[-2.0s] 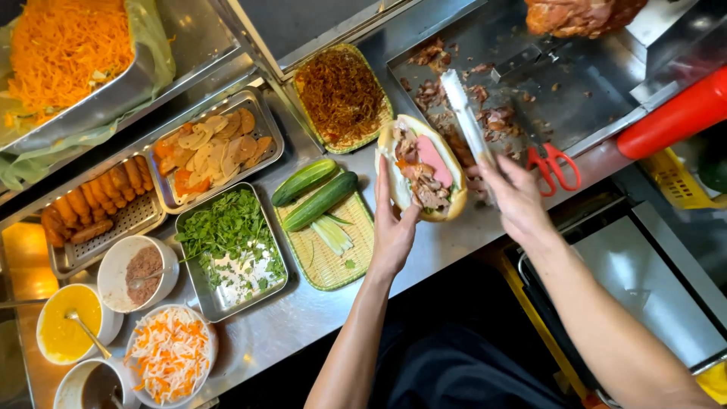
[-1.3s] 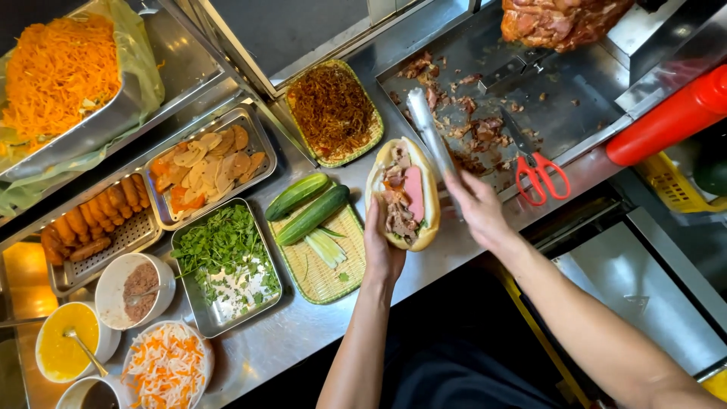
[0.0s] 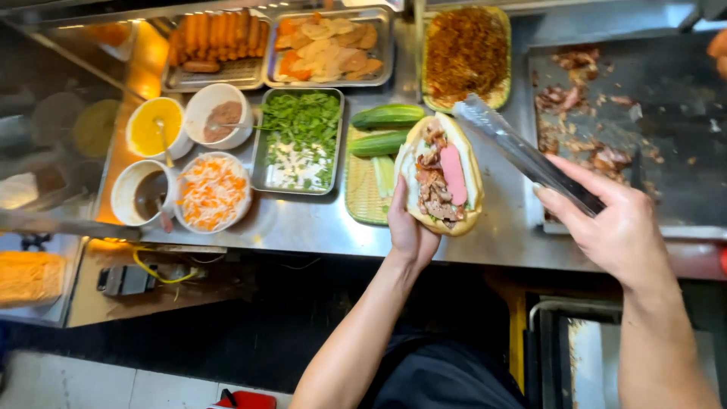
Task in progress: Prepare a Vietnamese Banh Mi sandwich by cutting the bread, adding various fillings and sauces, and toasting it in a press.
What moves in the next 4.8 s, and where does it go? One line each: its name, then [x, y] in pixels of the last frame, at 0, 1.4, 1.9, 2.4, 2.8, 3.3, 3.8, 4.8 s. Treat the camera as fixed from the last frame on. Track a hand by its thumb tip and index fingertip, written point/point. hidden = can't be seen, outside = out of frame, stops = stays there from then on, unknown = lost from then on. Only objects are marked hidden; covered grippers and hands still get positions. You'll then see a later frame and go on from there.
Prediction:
banh mi sandwich: [441, 174] [85, 171] [110, 150] [114, 148] [108, 164] [91, 168] [81, 174] [120, 142]
metal tongs: [529, 157] outside [67, 16] [72, 93] [75, 158] [96, 176] [96, 164] outside
left hand: [401, 177]/[427, 151] [55, 177]/[87, 153] [72, 151]/[96, 129] [79, 156]/[102, 131] [76, 178]/[99, 150] [59, 182]/[80, 154] [74, 197]/[89, 163] [85, 148]/[113, 124]
right hand: [541, 199]/[552, 161] outside unknown

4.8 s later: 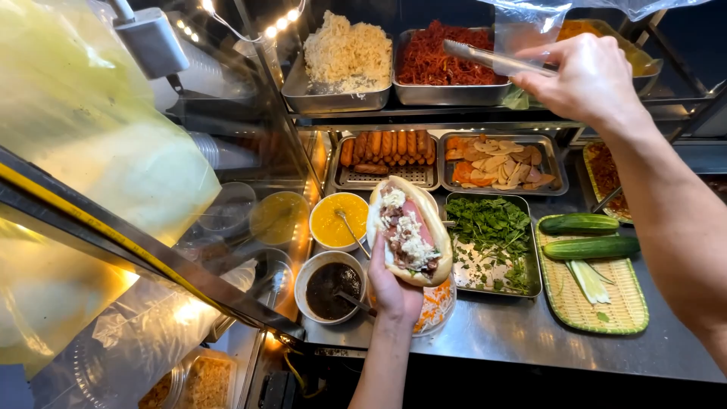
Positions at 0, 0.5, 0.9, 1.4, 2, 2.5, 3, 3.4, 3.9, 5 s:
banh mi sandwich: [409, 231] [437, 222] [474, 223] [519, 216] [530, 200] [504, 212] [474, 247] [453, 271] [639, 270] [643, 233]
metal tongs: [500, 60] [510, 216] [557, 200] [618, 63] [691, 69] [616, 251] [557, 280] [608, 256] [694, 233] outside
left hand: [378, 234]/[394, 212] [403, 228]/[421, 205] [437, 223]/[460, 202] [481, 214]/[504, 193] [496, 200]/[519, 179] [469, 215]/[493, 195] [476, 272]/[471, 243] [446, 289]/[439, 262] [615, 272]/[615, 253] [615, 231]/[627, 218]
right hand: [519, 80]/[527, 62] [538, 245]/[532, 215] [587, 229]/[583, 193] [645, 81]/[650, 48] [720, 96]/[724, 65] [643, 285]/[637, 244] [588, 309]/[583, 274] [641, 292]/[632, 262] [705, 257]/[715, 237] outside

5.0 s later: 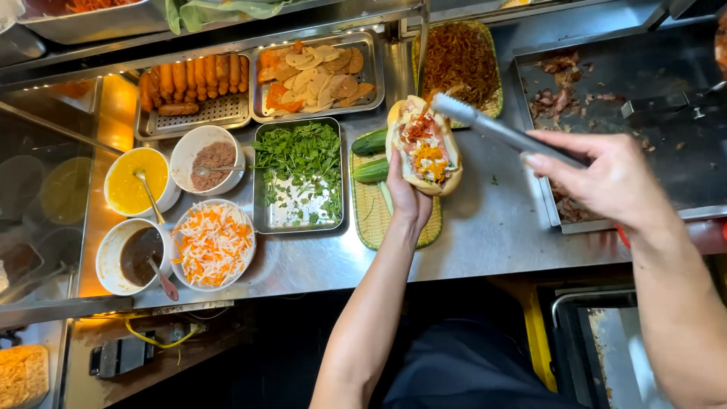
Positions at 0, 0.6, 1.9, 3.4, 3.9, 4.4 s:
banh mi sandwich: [424, 145] [416, 146] [388, 170] [241, 325] [142, 369] [140, 343]
metal tongs: [508, 133] [491, 182] [468, 171] [304, 228] [213, 247] [217, 265]
left hand: [393, 150]/[413, 130] [384, 153]/[403, 130] [352, 181]/[372, 153] [206, 361]/[223, 315] [105, 407]/[127, 359] [107, 375]/[128, 331]
right hand: [534, 166]/[530, 135] [513, 212]/[514, 175] [483, 207]/[491, 168] [328, 247]/[325, 218] [235, 264]/[227, 246] [239, 284]/[236, 258]

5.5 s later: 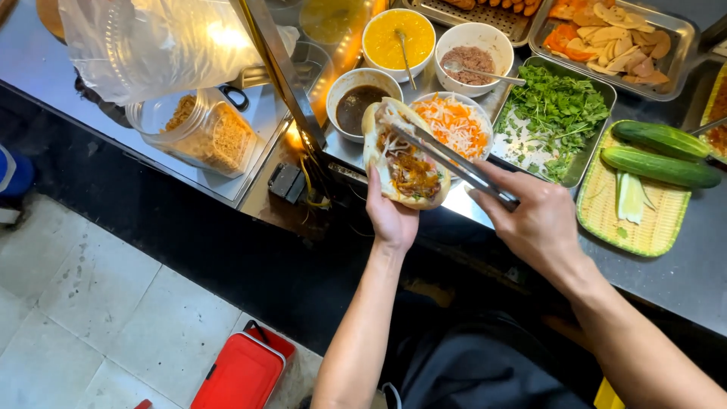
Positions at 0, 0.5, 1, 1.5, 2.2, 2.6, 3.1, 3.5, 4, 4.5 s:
banh mi sandwich: [407, 155] [398, 149] [402, 149] [403, 155] [387, 160] [469, 153] [438, 156] [349, 183] [333, 174] [336, 161]
metal tongs: [451, 159] [479, 199] [472, 174] [431, 176] [563, 164] [566, 172] [557, 159] stops
sauce ladle with brown handle: [395, 134] [395, 134] [395, 134] [395, 134] [395, 134] [395, 134] [395, 134] [395, 134] [400, 91] [433, 78]
left hand: [370, 168]/[389, 140] [359, 160]/[382, 133] [363, 165]/[383, 133] [367, 184]/[396, 145] [386, 211]/[384, 162] [448, 208]/[462, 156] [425, 212]/[427, 161] [342, 243]/[341, 185] [324, 225]/[330, 175] [322, 205]/[335, 160]
right hand: [478, 193]/[483, 161] [507, 231]/[505, 193] [494, 219]/[498, 179] [454, 216]/[453, 180] [561, 198]/[576, 187] [568, 203]/[584, 196] [563, 187]/[582, 169] [430, 177]/[440, 134] [423, 96]/[423, 86] [471, 68]/[464, 71]

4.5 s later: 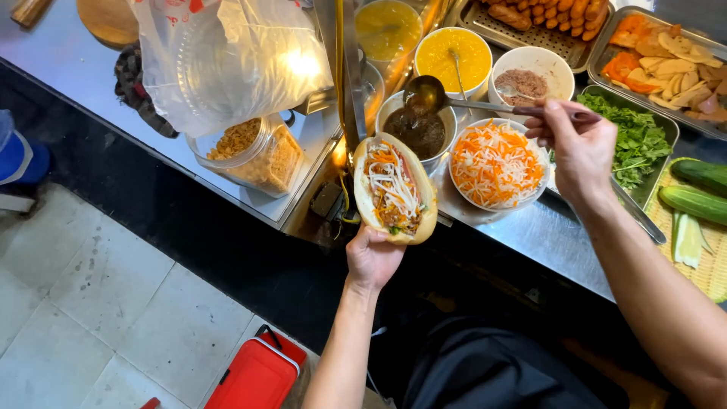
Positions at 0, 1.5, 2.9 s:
banh mi sandwich: [394, 189] [430, 147] [461, 138]
sauce ladle with brown handle: [500, 107] [589, 112] hidden
left hand: [380, 235]/[390, 186] [400, 199]/[417, 144] [408, 138]/[457, 102]
right hand: [550, 103]/[538, 104] [691, 158]/[667, 153] [562, 152]/[556, 139]

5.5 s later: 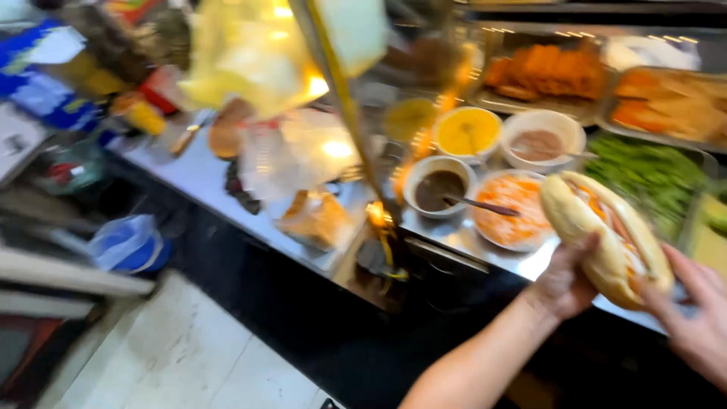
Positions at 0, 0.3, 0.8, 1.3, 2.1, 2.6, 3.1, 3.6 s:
banh mi sandwich: [605, 239] outside outside outside outside outside hidden hidden
left hand: [591, 240]/[612, 223] outside outside outside outside outside outside outside
right hand: [640, 312]/[694, 251] outside outside outside outside outside outside outside

